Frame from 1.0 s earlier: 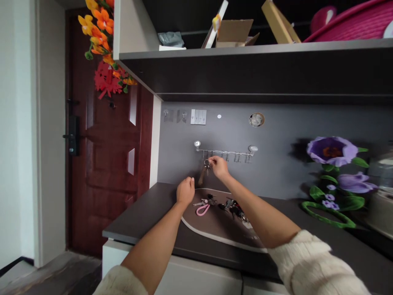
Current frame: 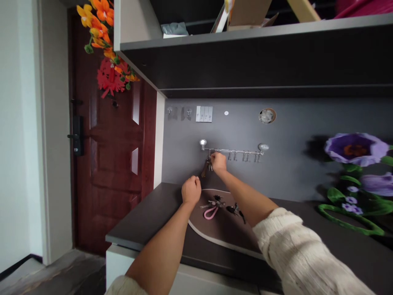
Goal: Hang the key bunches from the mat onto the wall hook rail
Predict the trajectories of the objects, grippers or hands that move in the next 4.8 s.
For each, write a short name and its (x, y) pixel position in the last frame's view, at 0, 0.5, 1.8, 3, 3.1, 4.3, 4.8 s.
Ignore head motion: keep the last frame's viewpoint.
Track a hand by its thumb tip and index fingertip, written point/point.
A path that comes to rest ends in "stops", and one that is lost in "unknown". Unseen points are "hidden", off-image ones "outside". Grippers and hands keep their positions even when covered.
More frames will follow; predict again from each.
key bunch with pink loop: (211, 211) (211, 211) (209, 208) (213, 199) (214, 199) (215, 188) (213, 171)
left hand: (197, 177)/(198, 184) (200, 180)/(200, 185) (212, 199)/(214, 200) (212, 183)/(211, 185) (213, 184)/(211, 186) (207, 183)/(207, 181) (205, 183)/(205, 180)
right hand: (213, 158)/(209, 158) (217, 166)/(214, 166) (225, 201)/(221, 200) (221, 195)/(219, 192) (220, 195)/(218, 193) (223, 178)/(219, 181) (221, 158)/(216, 160)

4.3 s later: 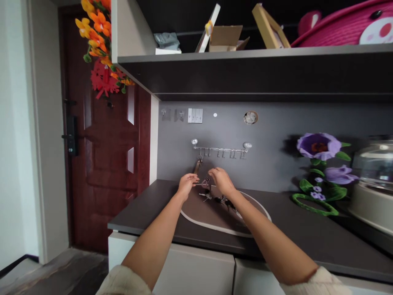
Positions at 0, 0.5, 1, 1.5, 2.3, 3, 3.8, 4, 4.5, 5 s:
key bunch with pink loop: (204, 182) (203, 167) (201, 162) (203, 164) stops
left hand: (197, 178)/(197, 176) (195, 178)/(196, 175) (196, 177)/(197, 175) (196, 178)/(197, 176) (196, 178)/(197, 176) (199, 181)/(200, 179) (211, 197)/(212, 198) (210, 197)/(211, 198) (206, 189)/(208, 193) (206, 184)/(207, 186)
right hand: (211, 173)/(208, 175) (210, 155)/(206, 157) (208, 153)/(205, 153) (209, 154)/(207, 155) (208, 156)/(207, 153) (213, 165)/(212, 162) (217, 195)/(215, 194) (217, 194)/(214, 195) (217, 194)/(213, 194) (212, 189)/(211, 189)

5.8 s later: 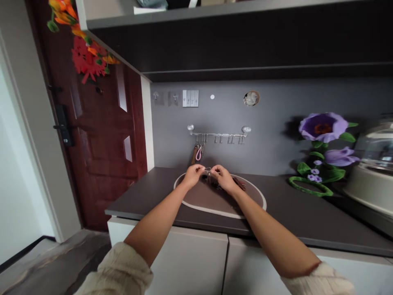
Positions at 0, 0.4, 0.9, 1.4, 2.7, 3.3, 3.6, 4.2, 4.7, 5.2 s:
bunch of silver keys: (208, 173) (210, 161) (205, 147) stops
left hand: (205, 168)/(206, 170) (199, 167)/(200, 170) (196, 165)/(196, 167) (195, 164)/(196, 166) (199, 169)/(200, 170) (212, 181)/(213, 181) (215, 182)/(213, 183) (212, 181)/(211, 183) (211, 175)/(212, 177) (212, 173)/(213, 174)
right hand: (212, 171)/(212, 172) (212, 158)/(213, 160) (209, 143)/(207, 145) (207, 142)/(205, 144) (213, 150)/(211, 151) (221, 178)/(219, 180) (220, 180)/(218, 182) (221, 180)/(218, 181) (217, 177)/(216, 179) (217, 175)/(215, 176)

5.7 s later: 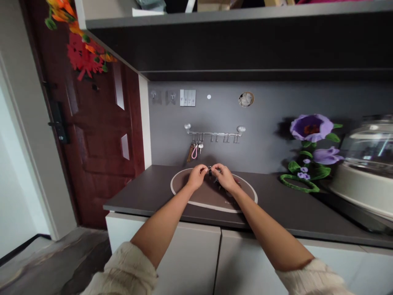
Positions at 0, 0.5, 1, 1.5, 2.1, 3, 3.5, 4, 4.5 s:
black-headed key bunch: (210, 172) (208, 155) (205, 142) (204, 145) stops
left hand: (207, 168)/(209, 171) (196, 167)/(198, 169) (195, 166)/(197, 168) (195, 166)/(197, 169) (195, 168)/(196, 169) (200, 170)/(198, 173) (201, 170)/(201, 171) (204, 169)/(204, 169) (205, 169)/(206, 169)
right hand: (213, 168)/(211, 170) (211, 150)/(210, 152) (207, 139)/(205, 140) (208, 142)/(205, 143) (210, 146)/(208, 147) unknown

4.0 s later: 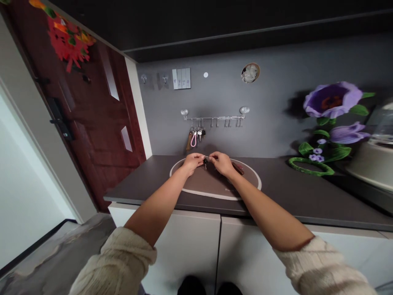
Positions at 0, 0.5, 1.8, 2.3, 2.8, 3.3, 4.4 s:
small black-headed key: (206, 161) (205, 160) (212, 131) stops
left hand: (204, 157)/(205, 157) (206, 156)/(206, 157) (205, 156)/(206, 159) (205, 157)/(206, 159) (204, 157)/(206, 160) (203, 157)/(204, 159) (218, 168)/(220, 167)
right hand: (210, 158)/(209, 158) (208, 157)/(208, 159) (216, 127)/(214, 127) (216, 128)/(214, 128) (217, 131)/(215, 131) (220, 131)/(219, 132) (233, 165)/(227, 163)

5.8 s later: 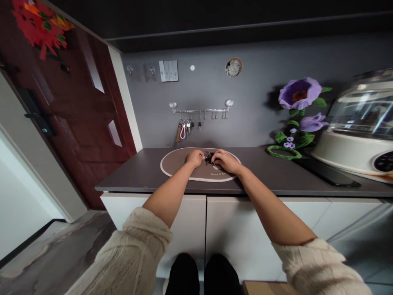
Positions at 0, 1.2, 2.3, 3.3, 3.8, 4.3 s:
silver key on ring: (204, 157) (204, 145) (212, 149) (208, 117) (207, 123) (206, 124)
left hand: (204, 158)/(205, 157) (202, 149)/(203, 150) (208, 150)/(209, 152) (202, 149)/(203, 151) stops
right hand: (215, 162)/(211, 162) (217, 160)/(211, 160) (216, 144)/(215, 147) (210, 116)/(207, 116) (210, 119)/(206, 120) (211, 123)/(208, 120)

